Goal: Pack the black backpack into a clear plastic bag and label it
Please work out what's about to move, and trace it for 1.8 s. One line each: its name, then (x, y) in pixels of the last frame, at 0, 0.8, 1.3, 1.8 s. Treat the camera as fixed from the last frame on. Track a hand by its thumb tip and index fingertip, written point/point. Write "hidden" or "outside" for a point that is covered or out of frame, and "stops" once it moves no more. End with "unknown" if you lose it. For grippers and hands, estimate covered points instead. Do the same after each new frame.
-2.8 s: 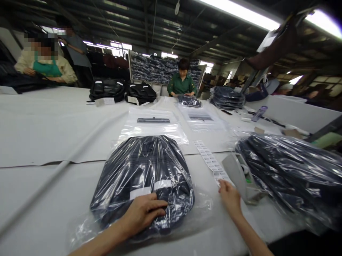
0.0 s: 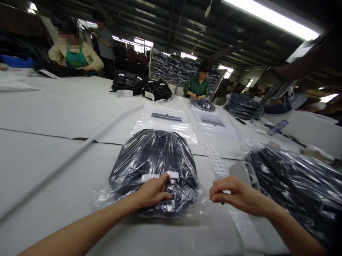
left hand: (170, 197)/(170, 184) (169, 198)/(166, 187) (165, 185)/(160, 176) (143, 151)/(144, 156)
right hand: (213, 197)/(213, 203) (173, 181)/(175, 174) (170, 185)/(169, 184) (145, 189)/(144, 193)

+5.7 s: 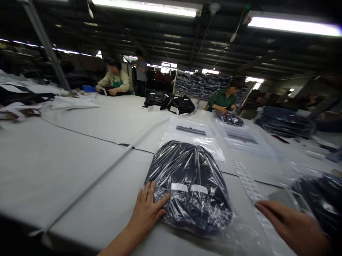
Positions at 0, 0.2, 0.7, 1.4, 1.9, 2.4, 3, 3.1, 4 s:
black backpack in clear plastic bag: (190, 185) (190, 185) (190, 185) (190, 185) (184, 177) (163, 182) (173, 173) stops
strip of barcode labels: (254, 193) (254, 193) (254, 193) (254, 193) (254, 193) (254, 193) (254, 193) (256, 194) (284, 198)
left hand: (159, 206)/(169, 193) (160, 210)/(170, 195) (160, 212)/(169, 195) (146, 186)/(150, 181) (166, 162)/(168, 160) (216, 183)/(213, 169) (251, 225)/(247, 216) (259, 218)/(247, 201) (261, 212)/(264, 203)
right hand: (252, 212)/(251, 208) (191, 195)/(191, 202) (163, 190)/(164, 188) (171, 177)/(169, 176) (218, 186)/(223, 181) (229, 178)/(209, 176) (277, 217)/(272, 214) unknown

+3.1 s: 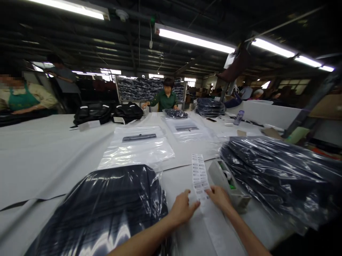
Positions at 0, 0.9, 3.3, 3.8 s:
strip of barcode labels: (188, 184) (199, 182) (139, 186) (139, 186)
small white barcode sticker: hidden (197, 192) (125, 185) (114, 192)
left hand: (197, 205)/(189, 192) (199, 197)/(199, 187) (102, 235)/(115, 209) (108, 236)/(119, 208)

